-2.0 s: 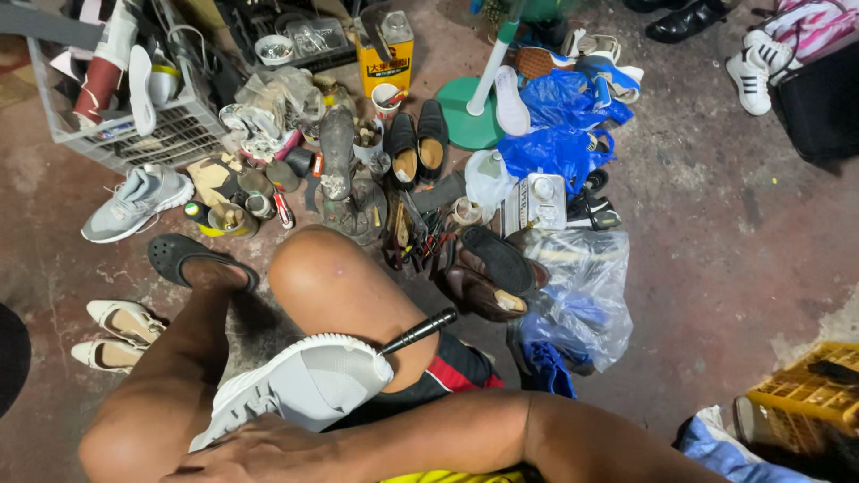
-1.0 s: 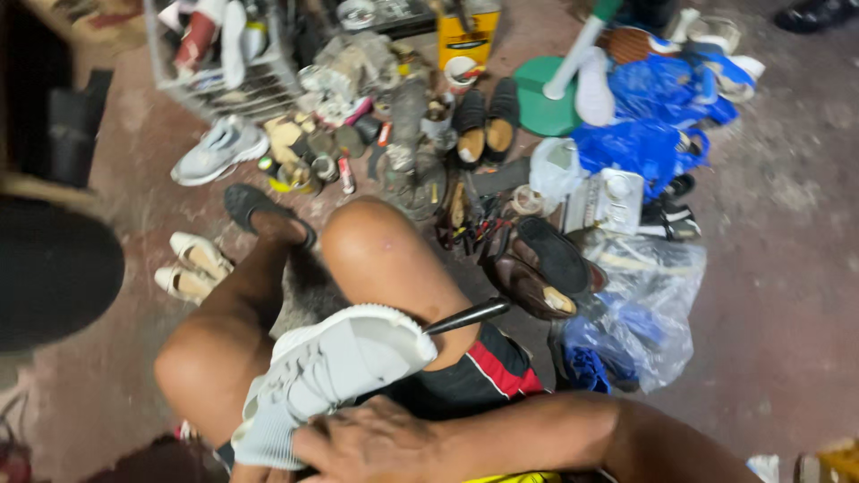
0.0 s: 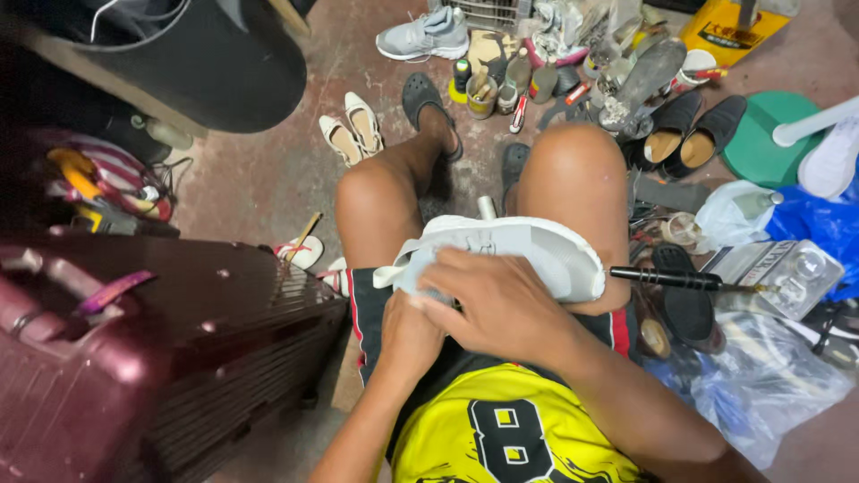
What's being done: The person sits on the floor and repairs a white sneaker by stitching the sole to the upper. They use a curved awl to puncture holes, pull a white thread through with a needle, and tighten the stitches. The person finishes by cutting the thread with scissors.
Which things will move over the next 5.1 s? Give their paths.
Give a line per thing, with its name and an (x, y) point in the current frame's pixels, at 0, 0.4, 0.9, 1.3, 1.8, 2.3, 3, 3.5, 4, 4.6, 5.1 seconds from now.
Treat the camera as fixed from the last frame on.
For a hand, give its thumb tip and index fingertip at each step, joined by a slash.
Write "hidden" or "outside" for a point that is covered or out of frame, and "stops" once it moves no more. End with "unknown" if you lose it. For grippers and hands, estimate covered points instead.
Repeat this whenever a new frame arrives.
light grey knit sneaker with white sole: (499, 255) (504, 264) (514, 271) (501, 285) (499, 283) (491, 274) (477, 270) (482, 273) (485, 277) (478, 277) (477, 274)
black-handled stitching awl: (666, 278) (666, 278) (666, 278) (666, 278) (666, 278) (666, 278) (621, 286) (625, 302) (631, 310) (637, 307) (622, 303)
left hand: (441, 303)/(445, 289) (446, 311)/(447, 308) (478, 313)/(478, 297) (468, 314)/(469, 294) (471, 317)/(478, 293) (444, 314)/(453, 293) (441, 303)/(452, 289) (447, 306)/(458, 297) (461, 305)/(471, 296) (477, 297)/(484, 287) (469, 298)/(475, 289)
right hand: (428, 310)/(437, 296) (410, 290)/(406, 278) (403, 342)/(405, 333) (453, 360)/(469, 350) (438, 381)/(472, 371) (610, 377)/(620, 327) (634, 317)/(623, 277) (640, 334)/(635, 297) (642, 343)/(640, 310) (643, 343)/(641, 307) (631, 335)/(631, 304)

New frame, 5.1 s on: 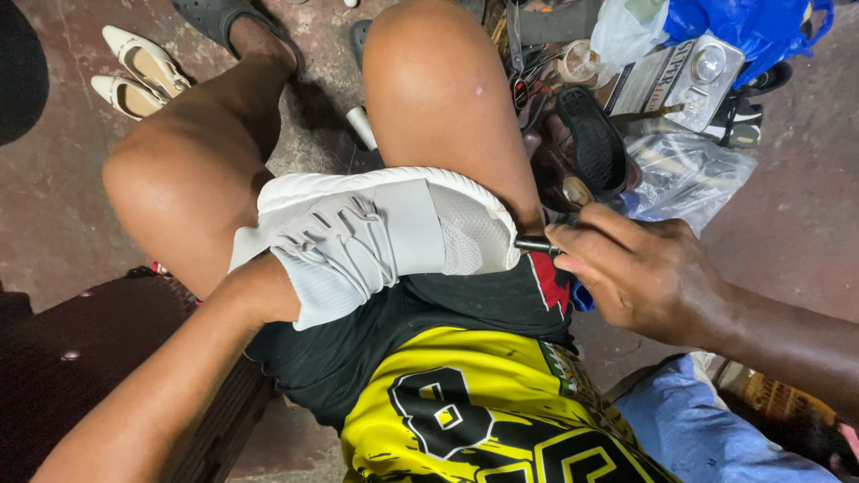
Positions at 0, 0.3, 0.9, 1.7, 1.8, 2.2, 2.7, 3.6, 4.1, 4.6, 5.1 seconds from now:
light grey knit sneaker with white sole: (378, 233) (372, 239) (380, 227) (362, 250) (363, 247) (355, 251) (360, 230) (349, 216) (355, 207) (374, 212) (378, 210)
black-handled stitching awl: (545, 246) (549, 244) (542, 241) (582, 183) hidden hidden hidden hidden hidden (539, 215) hidden
white stitching thread: hidden hidden hidden (526, 217) (508, 216) (503, 213) (513, 217) (498, 216) (509, 206) (504, 232) (515, 216)
left hand: (378, 269)/(383, 249) (370, 277)/(374, 258) (367, 269)/(369, 251) (349, 324)/(347, 304) (346, 326)/(343, 306) (335, 336)/(332, 315) (365, 286)/(352, 253) (497, 243)/(480, 180) (508, 243)/(491, 178) (496, 206)/(493, 192) (496, 220)/(507, 190)
right hand: (565, 268)/(556, 233) (560, 270)/(551, 236) (557, 259)/(559, 228) (521, 229)/(575, 207) (528, 235)/(545, 208) (513, 224)/(560, 209) (531, 231)/(537, 206) (519, 219)/(541, 192) (538, 229)/(559, 191) (532, 288)/(544, 249) (537, 237)/(538, 238)

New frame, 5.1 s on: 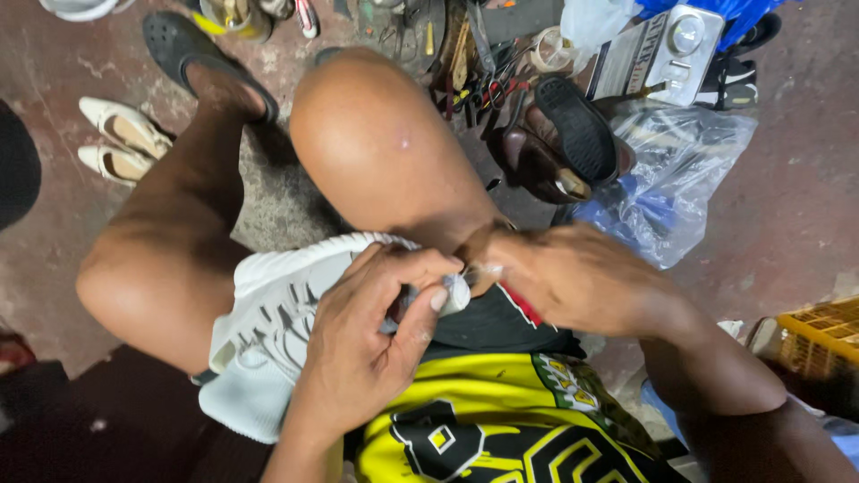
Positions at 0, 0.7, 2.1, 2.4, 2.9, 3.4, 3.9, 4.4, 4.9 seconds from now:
light grey knit sneaker with white sole: (319, 311) (300, 317) (313, 373) (332, 341) (331, 311) (326, 316) (332, 318) (332, 324) (337, 325)
black-handled stitching awl: hidden hidden (459, 352) (471, 334) (569, 282) (549, 300) (523, 220) (567, 247) (561, 314)
white stitching thread: (470, 271) hidden (201, 456) (255, 408) (494, 302) (482, 301) (490, 318) stops
left hand: (439, 294)/(444, 266) (393, 310)/(404, 284) outside/(27, 482) (197, 437)/(154, 422) (465, 337)/(465, 274) (506, 349)/(495, 238) (535, 364)/(483, 229) (537, 355)/(472, 223) (532, 346)/(478, 228)
right hand: (502, 278)/(506, 275) (476, 276)/(456, 253) (394, 378)/(363, 357) (425, 342)/(420, 337) (523, 308)/(523, 309) (480, 323)/(480, 293) (495, 199)/(499, 190) (583, 202)/(556, 219) (551, 308)/(536, 272)

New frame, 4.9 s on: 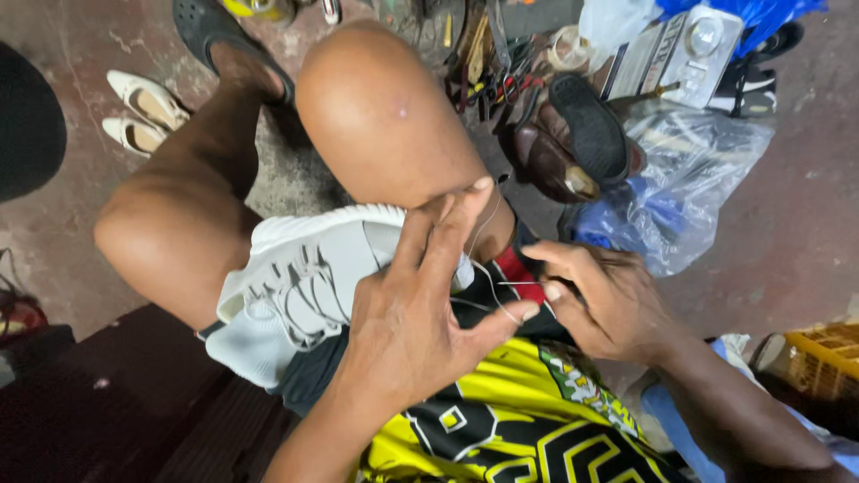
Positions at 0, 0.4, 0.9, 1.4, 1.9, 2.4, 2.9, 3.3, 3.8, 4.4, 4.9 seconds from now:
light grey knit sneaker with white sole: (330, 276) (335, 283) (374, 244) (391, 230) (350, 267) (366, 247) (344, 267) (338, 267) (316, 276) (321, 287) (339, 263)
black-handled stitching awl: (564, 284) (619, 254) (532, 230) (541, 208) (506, 233) (531, 241) (528, 246) (517, 250) (511, 280) (498, 273) (522, 200)
white stitching thread: (491, 282) (520, 260) (421, 293) (186, 395) (198, 398) (464, 255) (471, 192) (478, 187) (438, 287) (460, 258) (426, 237)
left hand: (528, 307)/(475, 181) (162, 399)/(147, 392) (274, 361)/(263, 360) (176, 393)/(148, 390) (185, 398)/(201, 432) (287, 346)/(266, 367) (268, 360)/(255, 408) (251, 377)/(240, 408) (276, 345)/(256, 355) (229, 360)/(226, 373) (479, 280)/(432, 216)
right hand: (554, 278)/(539, 242) (608, 266)/(588, 206) (479, 242)/(489, 196) (494, 222)/(504, 181) (469, 250)/(470, 203) (481, 254)/(488, 192) (505, 294)/(481, 180) (450, 280)/(470, 229) (511, 264)/(503, 272) (496, 208)/(503, 238) (485, 175)/(500, 208)

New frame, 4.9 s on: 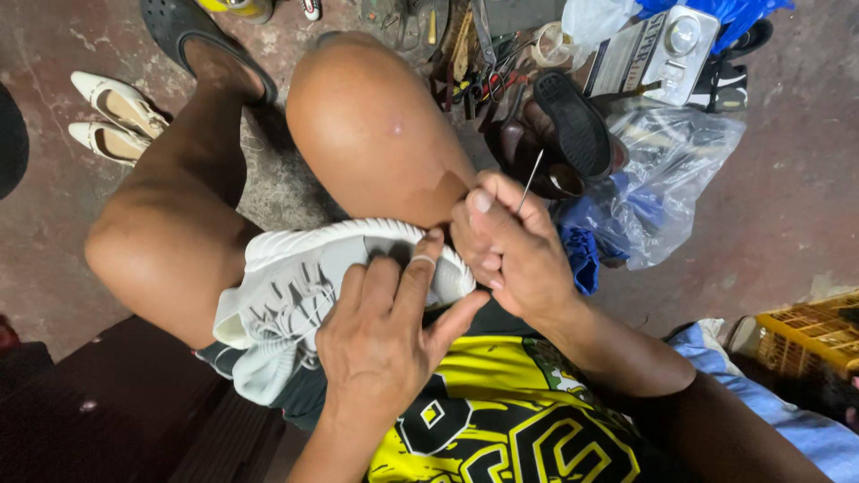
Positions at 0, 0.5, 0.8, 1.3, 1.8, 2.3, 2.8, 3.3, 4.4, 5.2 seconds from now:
light grey knit sneaker with white sole: (336, 284) (349, 296) (328, 294) (337, 297) (322, 360) (246, 466) outside (243, 459) (249, 383) (284, 337)
black-handled stitching awl: (514, 221) (514, 225) (495, 210) (549, 218) (563, 204) (539, 215) (494, 292) (508, 360) (480, 343) (520, 301)
white stitching thread: (427, 260) (476, 269) (217, 409) (488, 259) (444, 318) hidden hidden hidden hidden hidden
left hand: (474, 299)/(428, 237) (323, 373)/(303, 334) (216, 399)/(200, 429) (363, 383)/(245, 337) (471, 391)/(410, 331) (369, 479)/(278, 434) outside/(240, 463) (385, 461)/(293, 417) (408, 392)/(351, 330) (429, 342)/(412, 277)
right hand: (479, 198)/(492, 228) (472, 203)/(492, 229) (455, 195)/(474, 223) (531, 165)/(526, 182) (568, 169)/(550, 189) (546, 183)/(498, 178) (493, 258)/(446, 250) (486, 356)/(451, 327) (507, 363)/(424, 351) (549, 331)/(473, 294)

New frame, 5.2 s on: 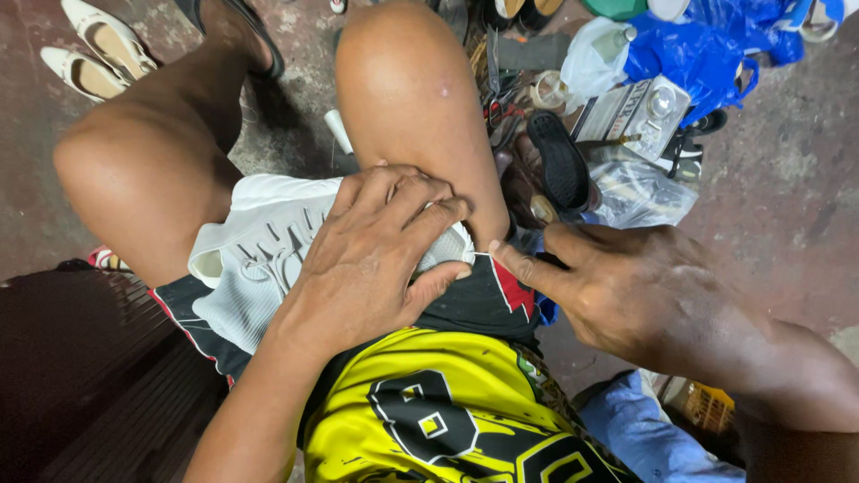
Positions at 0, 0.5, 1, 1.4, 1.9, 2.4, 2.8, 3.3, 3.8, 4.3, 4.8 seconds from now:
light grey knit sneaker with white sole: (322, 241) (323, 240) (332, 241) (314, 246) (365, 229) (350, 237) (366, 237) (365, 208) (364, 233) (378, 248) (372, 261)
black-handled stitching awl: (548, 259) (551, 258) (545, 259) (528, 249) (580, 267) stops
white stitching thread: hidden hidden hidden hidden (254, 329) hidden hidden hidden hidden (257, 354) hidden
left hand: (463, 275)/(460, 208) (469, 273)/(465, 203) (476, 273)/(471, 201) (471, 288)/(459, 207) (247, 340)/(222, 308) (282, 324)/(270, 313) (288, 338)/(285, 329) unknown
right hand: (569, 293)/(502, 248) (597, 302)/(504, 242) (583, 293)/(512, 242) (525, 279)/(514, 253) (331, 374)/(316, 303) (282, 309)/(256, 281) (280, 309)/(243, 280) (310, 256)/(289, 242) (298, 302)/(264, 279) (302, 301)/(275, 274) (289, 331)/(262, 322)

